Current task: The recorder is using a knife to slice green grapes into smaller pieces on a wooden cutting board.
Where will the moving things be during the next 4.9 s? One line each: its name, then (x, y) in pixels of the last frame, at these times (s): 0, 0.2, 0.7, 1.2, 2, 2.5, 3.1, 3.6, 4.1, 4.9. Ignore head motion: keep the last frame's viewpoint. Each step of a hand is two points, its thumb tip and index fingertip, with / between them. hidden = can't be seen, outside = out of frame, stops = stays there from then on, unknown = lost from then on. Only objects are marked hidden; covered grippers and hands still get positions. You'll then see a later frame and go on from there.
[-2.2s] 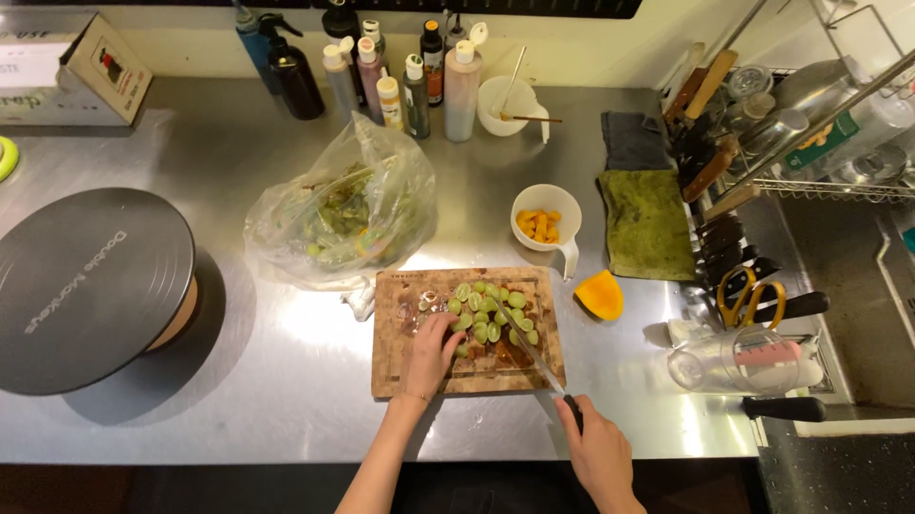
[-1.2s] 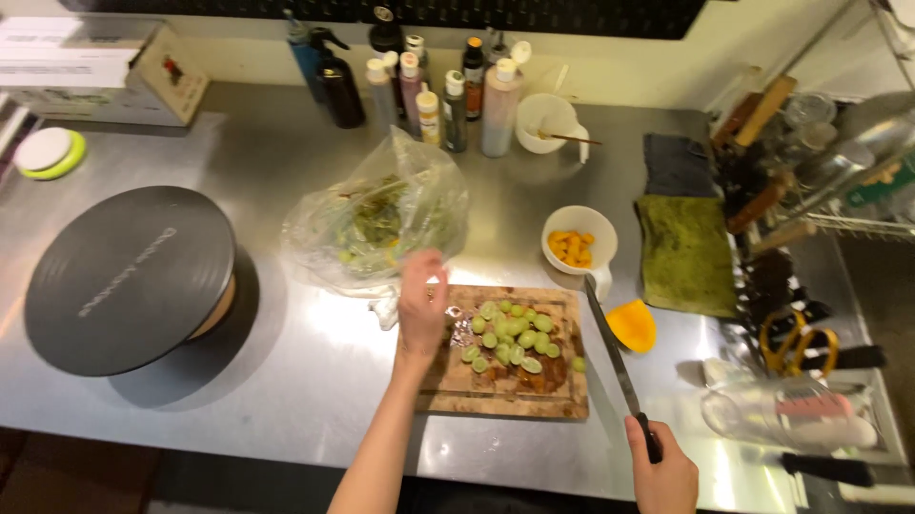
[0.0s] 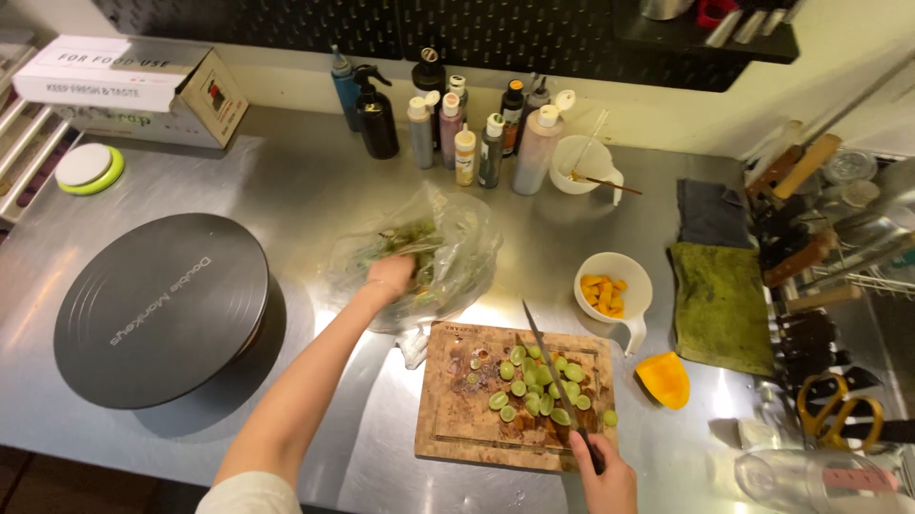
black-handled kitchen knife: (563, 393) (562, 398) (571, 421) (585, 415) (584, 416) (567, 421) (570, 427) (590, 455) (580, 493) (574, 486)
clear plastic bag of grapes: (416, 260) (414, 254) (407, 258) (399, 265) (396, 267) (400, 269) (401, 269) (403, 277) stops
left hand: (406, 279)/(399, 276) (405, 276)/(403, 275) (400, 271)/(396, 276) (387, 289)/(383, 289) (374, 296)/(373, 298) (376, 299)/(374, 301) (385, 283)/(384, 282) (516, 416)/(509, 383) (537, 440)/(535, 426) (530, 438)/(523, 423)
right hand: (575, 443)/(583, 447) (574, 448)/(578, 460) (589, 478)/(596, 484) (599, 473)/(601, 482) (598, 473)/(600, 479) (586, 481)/(594, 484) (588, 485)/(591, 494) (617, 507)/outside outside outside

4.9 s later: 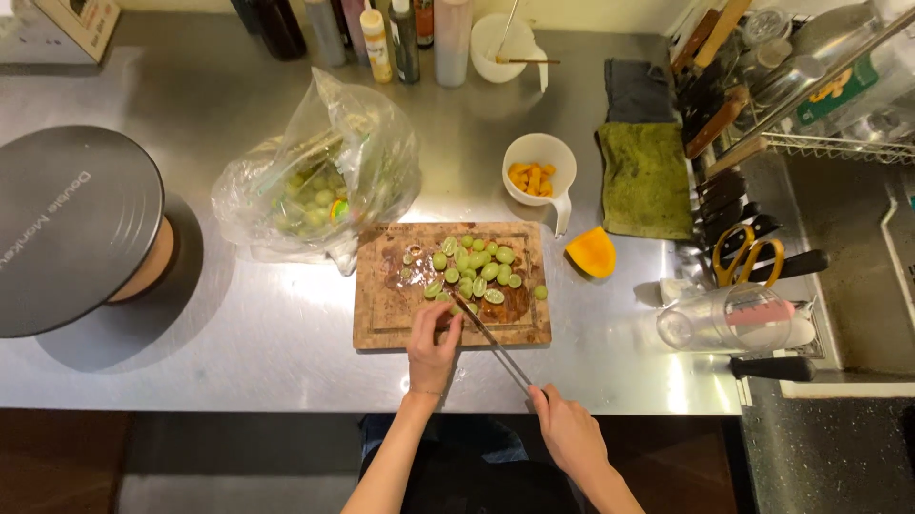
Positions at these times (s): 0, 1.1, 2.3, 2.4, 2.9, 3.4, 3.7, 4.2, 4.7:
black-handled kitchen knife: (510, 361) (567, 282) stops
left hand: (459, 318)/(451, 304) (482, 298)/(459, 246) (464, 269)/(468, 233) (475, 271)/(458, 235) (458, 300)/(441, 254) (427, 299)/(413, 277) (439, 342)/(430, 303) (453, 340)/(434, 304) (260, 225)/(262, 197)
right hand: (532, 394)/(546, 408) (548, 305)/(565, 283) (498, 265)/(492, 240) (495, 266)/(497, 241) (502, 283)/(511, 263) (512, 308)/(526, 283) (455, 331)/(462, 303) (513, 313)/(524, 272) (482, 284)/(495, 260)

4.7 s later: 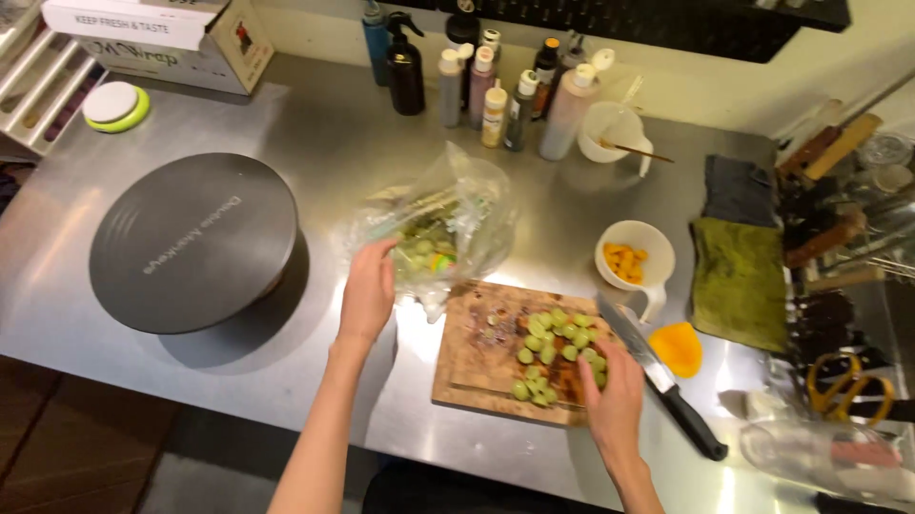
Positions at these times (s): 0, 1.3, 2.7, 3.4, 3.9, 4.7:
clear plastic bag of grapes: (433, 228) (455, 249) (431, 236) (438, 237) (442, 242) (446, 243)
left hand: (387, 268)/(395, 243) (382, 305)/(381, 292) (352, 310)/(365, 295) (398, 298)/(394, 292) (416, 292)/(409, 285) (388, 293)/(395, 294)
right hand: (580, 364)/(598, 344) (421, 289)/(423, 284) (383, 239)/(390, 261) (422, 237)/(436, 232) (425, 234)/(443, 225) (428, 287)/(434, 289)

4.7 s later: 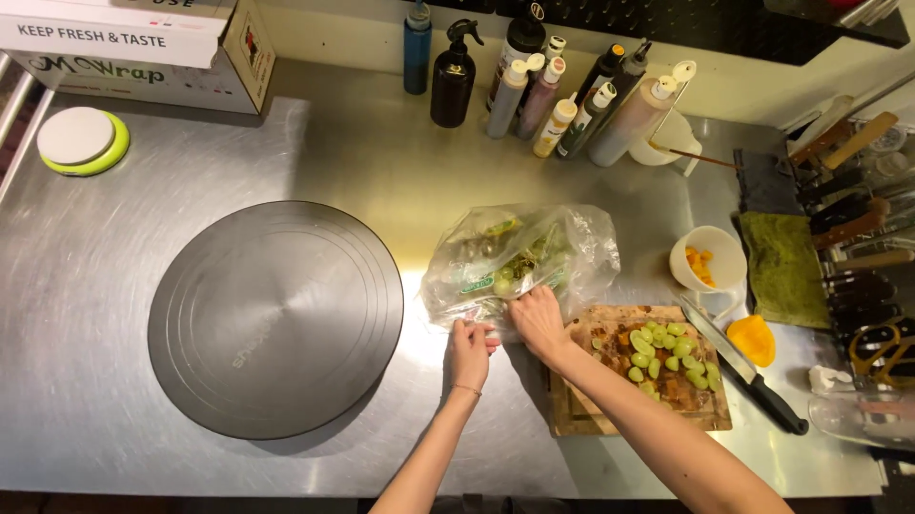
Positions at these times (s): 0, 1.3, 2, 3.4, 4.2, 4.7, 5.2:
black-handled kitchen knife: (741, 364) (741, 364) (741, 364) (764, 436) (749, 428) (751, 431) (777, 441)
green grape: (503, 287) (525, 274) (632, 347) (728, 392) (720, 390) (722, 389) (738, 408)
left hand: (480, 326)/(487, 326) (482, 308)/(471, 298) (632, 355)/(634, 340) (731, 401)/(726, 390) (725, 400)/(723, 390) (725, 397)/(721, 384) (749, 410)/(741, 398)
right hand: (512, 311)/(517, 312) (521, 283)/(531, 267) (682, 383)/(694, 347) (823, 469)/(812, 472) (804, 462)/(801, 468) (811, 462)/(792, 467) (842, 479)/(810, 489)

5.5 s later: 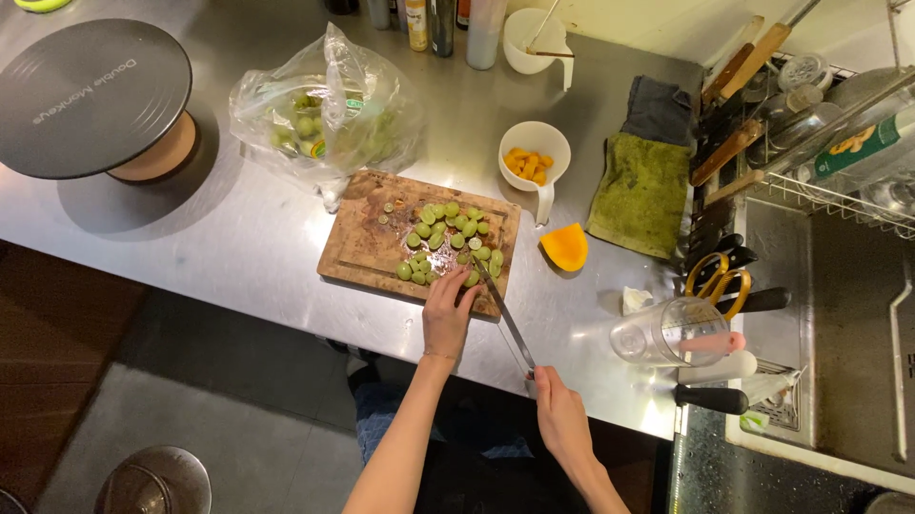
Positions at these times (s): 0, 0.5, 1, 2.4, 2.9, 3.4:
black-handled kitchen knife: (520, 343) (518, 344) (520, 338) (512, 339) (516, 341) (546, 355)
left hand: (478, 290)/(468, 271) (468, 288)/(464, 272) (464, 293)/(457, 274) (456, 284)/(455, 269) (459, 284)/(458, 269) (442, 268)/(451, 242)
right hand: (540, 370)/(529, 382) (539, 368)/(535, 382) (543, 367)/(530, 381) (531, 362)/(542, 379) (533, 363)/(544, 381) (561, 373)/(561, 376)

